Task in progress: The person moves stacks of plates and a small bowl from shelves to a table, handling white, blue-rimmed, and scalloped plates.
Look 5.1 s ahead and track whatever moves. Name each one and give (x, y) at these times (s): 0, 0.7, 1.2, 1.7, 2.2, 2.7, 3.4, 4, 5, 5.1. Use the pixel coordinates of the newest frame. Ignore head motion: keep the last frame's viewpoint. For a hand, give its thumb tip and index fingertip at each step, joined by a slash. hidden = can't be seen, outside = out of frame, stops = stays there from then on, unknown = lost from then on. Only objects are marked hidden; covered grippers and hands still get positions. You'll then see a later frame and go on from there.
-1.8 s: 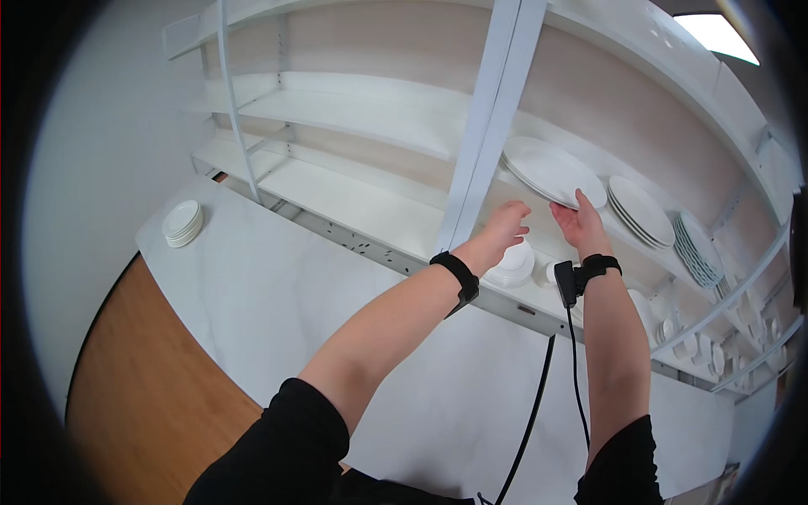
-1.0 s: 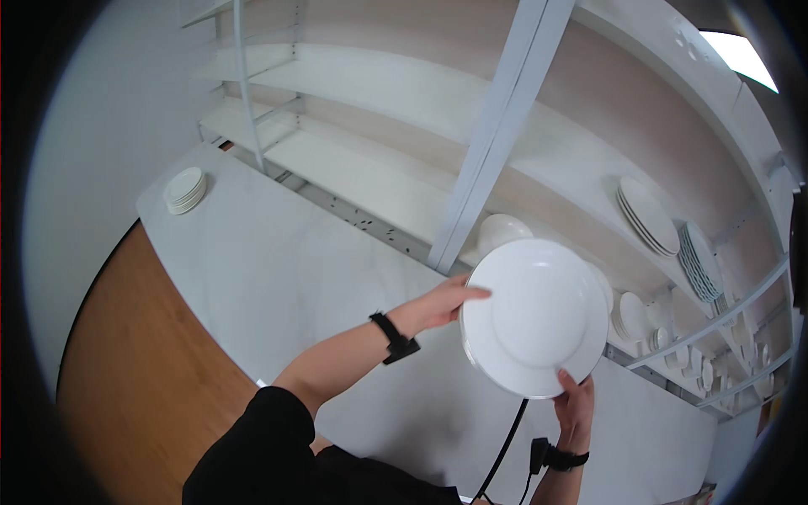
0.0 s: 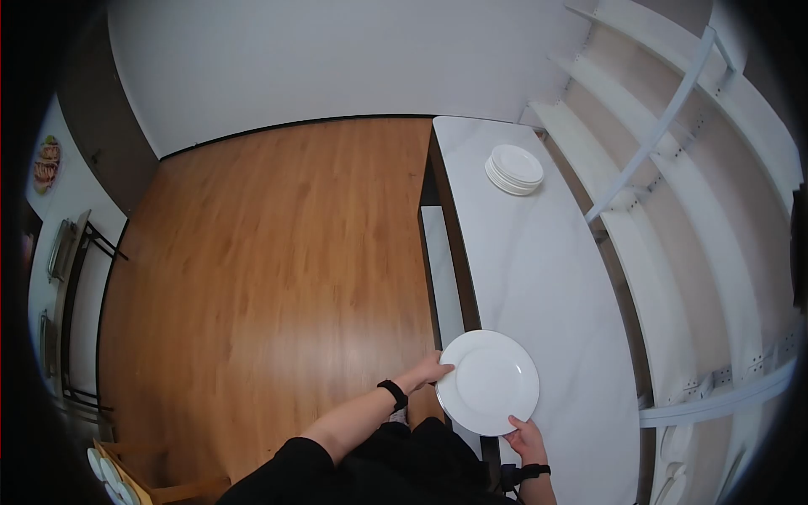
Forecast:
large white wide-rimmed plates: (487, 383) (484, 293) (510, 242) (527, 223) stops
left hand: (455, 365)/(450, 361) (457, 273)/(451, 271) (484, 222)/(487, 225) (496, 199)/(504, 197) (473, 293)/(488, 300) (493, 387)/(523, 379) (554, 433)/(569, 422) outside (731, 458)/(728, 454) (730, 461)/(727, 457)
right hand: (510, 417)/(512, 407) (495, 323)/(497, 322) (516, 272)/(516, 274) (514, 270)/(523, 288) (389, 399)/(390, 400) (288, 428)/(289, 426) outside outside unknown

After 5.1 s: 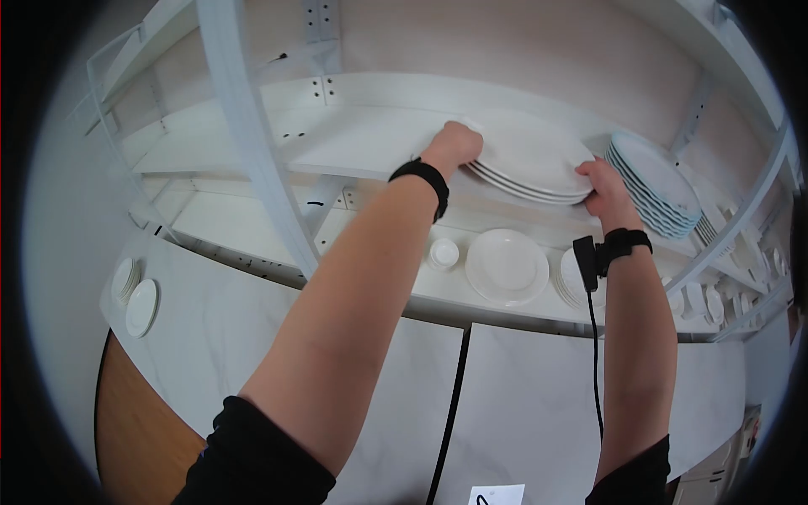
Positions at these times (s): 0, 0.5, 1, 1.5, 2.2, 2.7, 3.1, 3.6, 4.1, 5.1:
stack of large plain white plates: (530, 159) (466, 368) outside hidden hidden hidden hidden hidden hidden hidden
left hand: (472, 143)/(466, 148) (391, 367)/(372, 331) outside unknown
right hand: (575, 167)/(574, 155) (531, 402)/(552, 346) outside unknown

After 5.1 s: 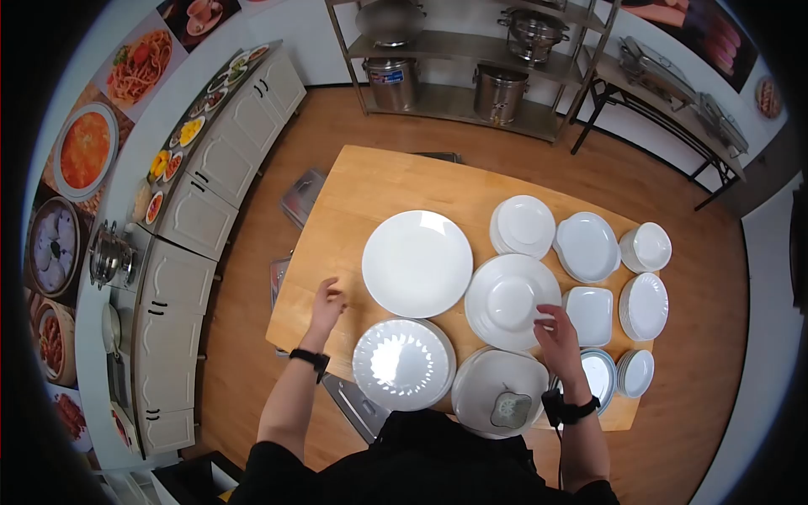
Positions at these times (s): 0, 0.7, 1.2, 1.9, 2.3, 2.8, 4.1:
left hand: (343, 294)/(336, 280) outside outside outside outside unknown
right hand: (537, 329)/(540, 310) (521, 452)/(513, 442) outside outside unknown

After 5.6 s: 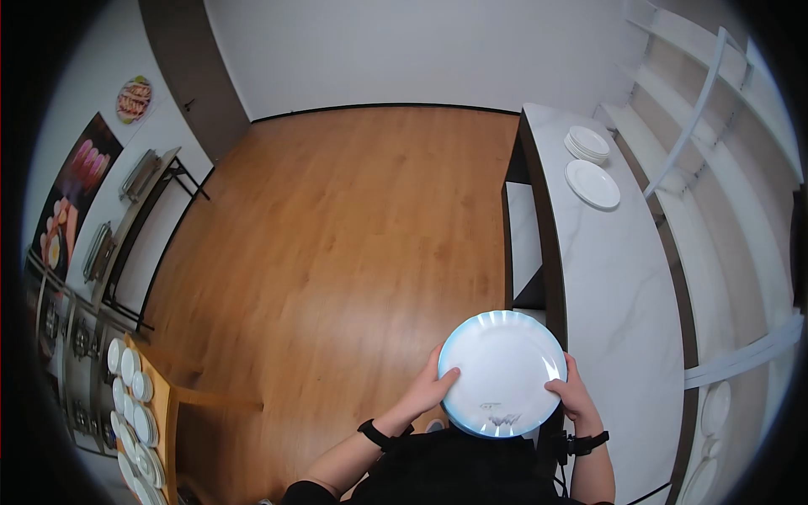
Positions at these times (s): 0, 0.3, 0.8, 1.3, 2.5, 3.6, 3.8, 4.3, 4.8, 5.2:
stack of blue-rimmed scalloped plates: (501, 374) (524, 282) (559, 203) (594, 180) stops
left hand: (457, 370)/(449, 345) (492, 267)/(486, 249) (541, 183)/(541, 178) (583, 166)/(586, 162) (560, 270)/(566, 282) (564, 482)/(565, 485) (586, 456)/(589, 456) (591, 454)/(593, 448) (646, 427)/(635, 432) (652, 427)/(642, 430)
right hand: (549, 385)/(560, 353) (557, 301)/(567, 286) (579, 223)/(591, 230) (604, 199)/(616, 208) (513, 335)/(514, 343) outside outside outside (695, 441)/(699, 441) (715, 418)/(708, 428)

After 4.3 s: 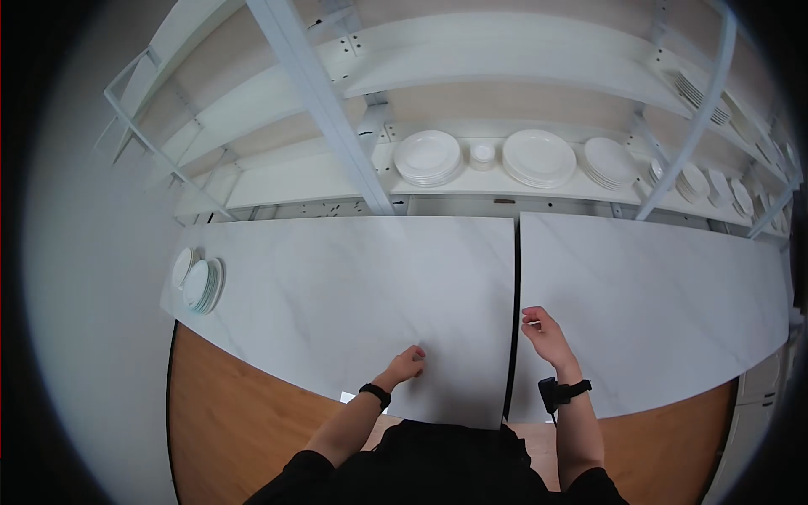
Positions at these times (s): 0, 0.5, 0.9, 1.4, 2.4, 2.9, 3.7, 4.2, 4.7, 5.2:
stack of small white rimmed plates: (428, 158) (428, 158) (433, 159) (423, 191) (448, 412) outside outside hidden hidden hidden
left hand: (421, 363)/(420, 354) (412, 285)/(413, 301) (411, 278)/(408, 296) (391, 193)/(411, 195) (421, 417)/(419, 394) outside outside unknown
right hand: (526, 326)/(527, 313) (446, 208)/(453, 195) (446, 154)/(462, 160) (440, 200)/(451, 190) (479, 426)/(492, 387) outside outside unknown

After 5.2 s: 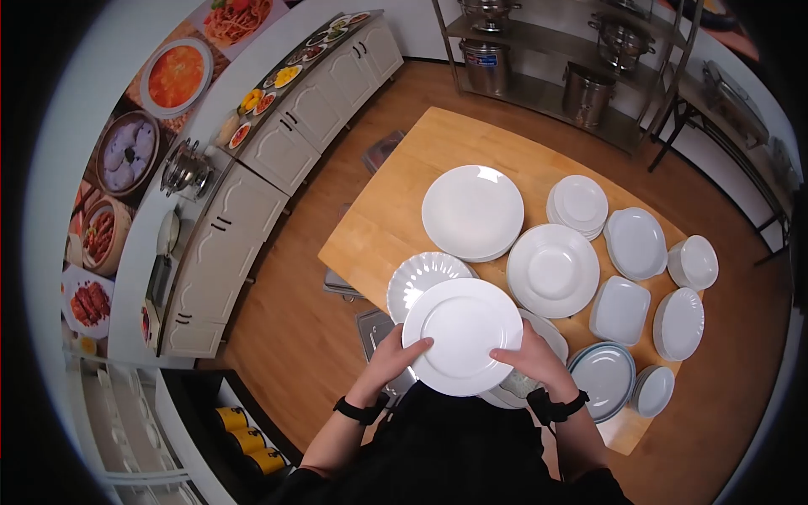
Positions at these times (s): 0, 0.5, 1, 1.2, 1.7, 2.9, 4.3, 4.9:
stack of small white rimmed plates: (462, 337) (444, 207) (460, 187) (466, 191) (487, 229) hidden hidden hidden
left hand: (424, 342)/(415, 327) (431, 224)/(426, 225) (441, 208)/(443, 202) (436, 212)/(440, 203) (540, 316)/(559, 289) outside outside outside
right hand: (493, 353)/(508, 321) (479, 242)/(493, 239) (492, 228)/(511, 226) (500, 246)/(519, 239) (575, 432)/(584, 423) outside outside outside

